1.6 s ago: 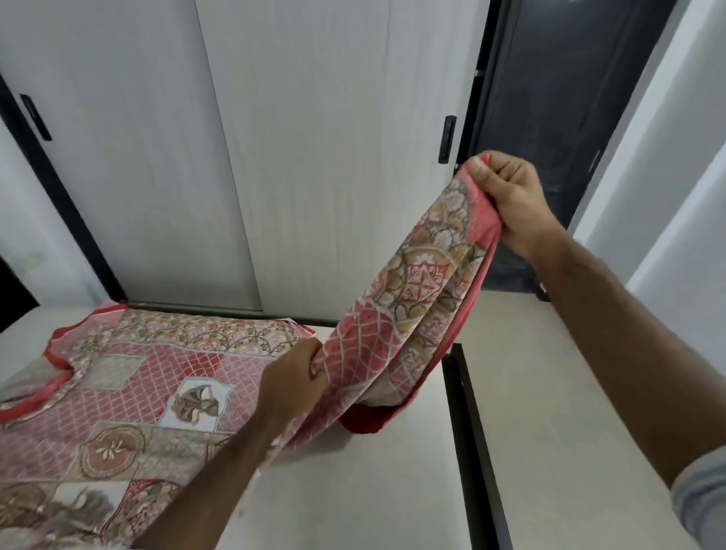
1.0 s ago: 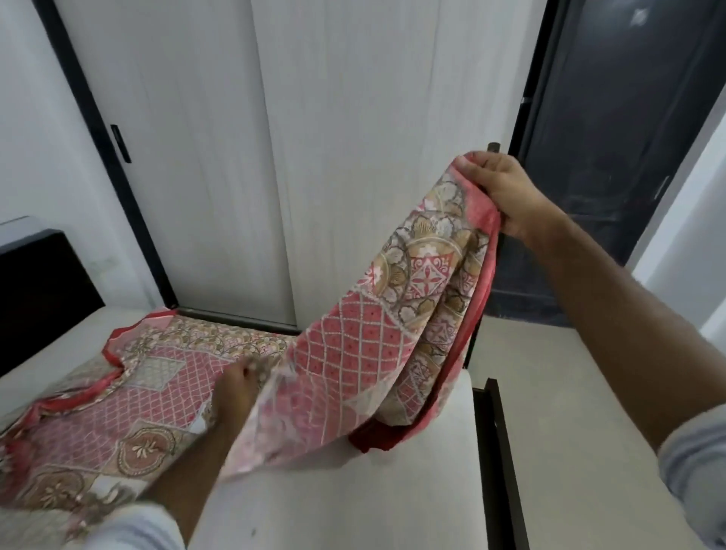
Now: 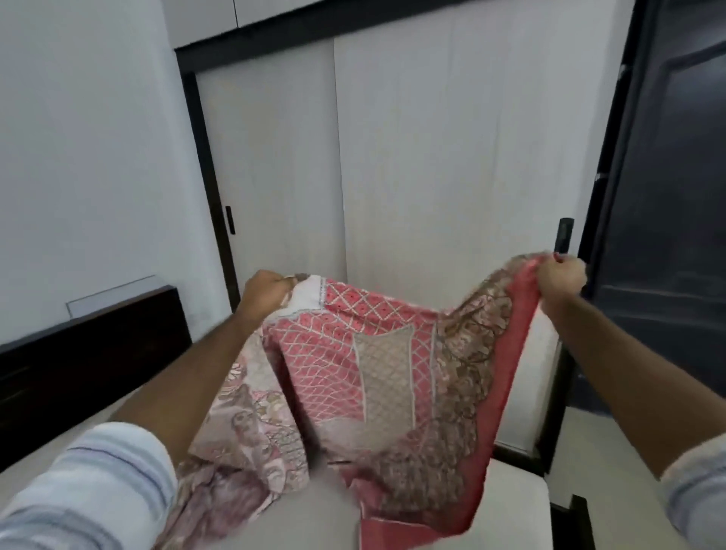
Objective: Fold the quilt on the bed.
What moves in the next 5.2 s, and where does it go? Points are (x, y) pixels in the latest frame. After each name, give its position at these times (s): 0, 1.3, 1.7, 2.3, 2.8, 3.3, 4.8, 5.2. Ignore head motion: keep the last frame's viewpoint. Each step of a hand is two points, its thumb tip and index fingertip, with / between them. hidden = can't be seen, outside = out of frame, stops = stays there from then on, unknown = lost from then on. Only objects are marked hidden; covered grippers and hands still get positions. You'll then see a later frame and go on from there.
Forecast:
pink patterned quilt with red border: (369, 403) (210, 381) (229, 350) (296, 321) (333, 374) (286, 430) (296, 418) (275, 439)
left hand: (302, 279)/(289, 300) (224, 367)/(225, 365) (222, 346)/(228, 343) (313, 350)/(315, 331) (288, 338)/(295, 344) (307, 336)/(305, 349) (265, 341)/(256, 355) (273, 386)/(284, 369)
right hand: (545, 260)/(538, 259) (249, 256)/(238, 256) (279, 193)/(274, 195) (324, 122)/(323, 128) (453, 182)/(443, 187) (315, 350)/(318, 324) (327, 326)/(334, 310) (306, 339)/(305, 341)

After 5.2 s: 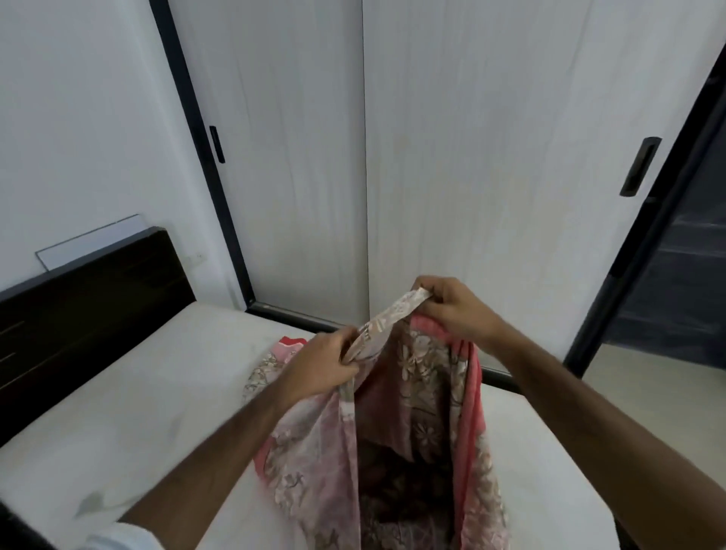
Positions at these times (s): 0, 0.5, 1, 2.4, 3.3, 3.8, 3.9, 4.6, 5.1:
pink patterned quilt with red border: (386, 437) (436, 391) (406, 488) (425, 492) (344, 445) (339, 441) (338, 442) (380, 443) (404, 477)
left hand: (358, 364)/(366, 340) (288, 406)/(289, 407) (361, 388)/(363, 382) (304, 371)/(310, 366) (419, 438)/(425, 430) (406, 442)/(414, 447) (409, 451)/(421, 447) (430, 489)/(435, 464) outside
right hand: (412, 307)/(415, 311) (506, 204)/(503, 208) (373, 397)/(348, 365) (443, 410)/(437, 413) (433, 453)/(432, 444) (441, 470)/(441, 463) (436, 469)/(435, 460) (430, 523)/(425, 484) outside

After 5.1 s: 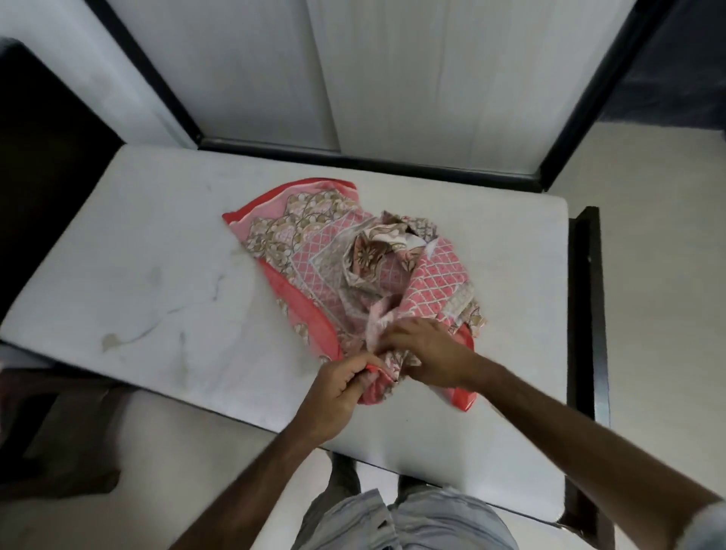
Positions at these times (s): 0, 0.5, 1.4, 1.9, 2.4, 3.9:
pink patterned quilt with red border: (357, 278) (344, 335) (317, 366) (330, 331) (335, 357) (236, 461)
left hand: (371, 372)/(389, 375) (309, 464)/(322, 479) (204, 474)/(214, 473) (226, 437)/(234, 432) (202, 450)/(212, 439) outside
right hand: (407, 372)/(380, 346) (449, 435)/(451, 434) (437, 438)/(435, 427) (435, 340)/(432, 329) (490, 502)/(495, 497) (304, 382)/(315, 380)

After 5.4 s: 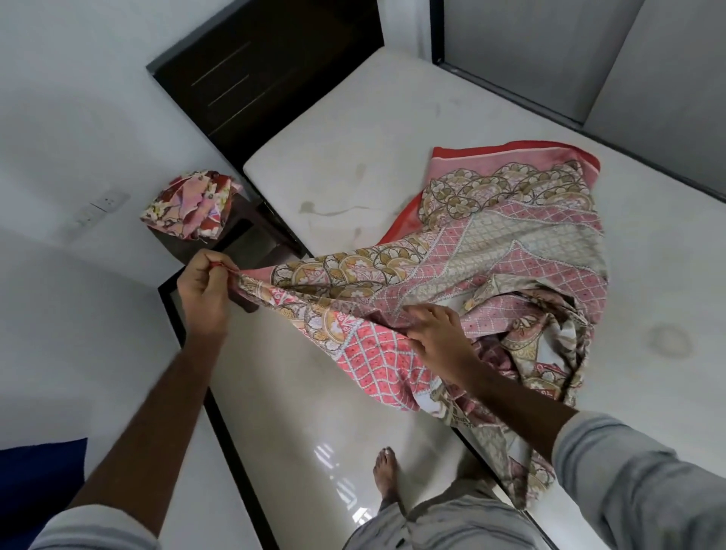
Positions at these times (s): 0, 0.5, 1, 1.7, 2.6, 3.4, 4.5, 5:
pink patterned quilt with red border: (476, 284) (455, 289) (446, 286) hidden outside (591, 141) (521, 225) (534, 241)
left hand: (224, 273)/(242, 267) (229, 274)/(245, 267) (246, 188)/(246, 168) unknown
right hand: (411, 342)/(406, 339) (460, 331)/(457, 335) (536, 290)/(526, 276) unknown

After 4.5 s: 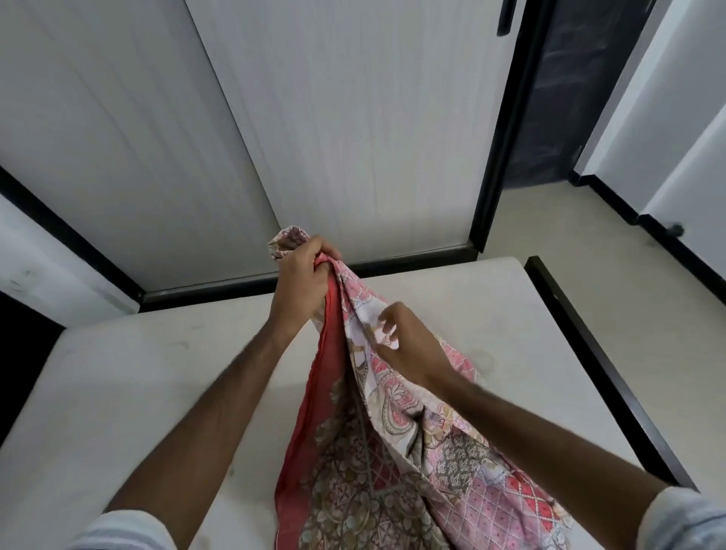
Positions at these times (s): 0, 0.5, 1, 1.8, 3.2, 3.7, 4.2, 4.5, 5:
pink patterned quilt with red border: (386, 437) (404, 436) (407, 444) (397, 451) (430, 353) (434, 357) (419, 355) (417, 356) (422, 406)
left hand: (316, 267)/(334, 259) (326, 262)/(337, 255) (320, 262)/(331, 250) (311, 265)/(325, 257) (301, 220)/(305, 219) (284, 222)/(289, 226) (268, 232)/(271, 229) (285, 238)/(297, 217) (360, 263)/(379, 248)
right hand: (375, 345)/(383, 321) (378, 343)/(396, 314) (422, 368)/(429, 368) (389, 414)/(398, 393) (577, 244)/(569, 243) (551, 222)/(562, 237) (518, 228)/(522, 241) (458, 207)/(462, 217) (372, 263)/(380, 241)

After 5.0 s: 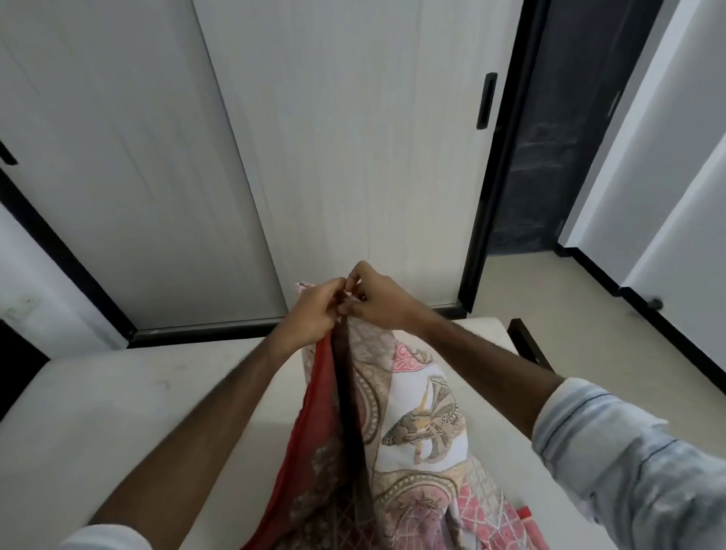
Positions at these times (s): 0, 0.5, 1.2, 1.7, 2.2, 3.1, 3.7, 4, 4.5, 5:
pink patterned quilt with red border: (380, 448) (363, 471) (381, 465) (392, 391) (383, 433) (358, 492) (354, 498) (357, 501) (364, 525) (376, 522)
left hand: (335, 308)/(353, 296) (300, 288)/(317, 280) (277, 290)/(290, 281) (283, 272)/(295, 263) (284, 300)/(294, 293) (308, 366)/(324, 344) (326, 345)/(333, 321) (331, 346)/(336, 324) (326, 386)/(310, 401) (244, 484)/(245, 491)
right hand: (343, 308)/(352, 289) (396, 454)/(393, 421) (468, 368)/(464, 371) (514, 271)/(495, 267) (448, 285)/(440, 269) (337, 339)/(340, 320) (343, 348)/(340, 326) (346, 350)/(342, 327) (340, 427)/(327, 385) (374, 460)/(367, 457)

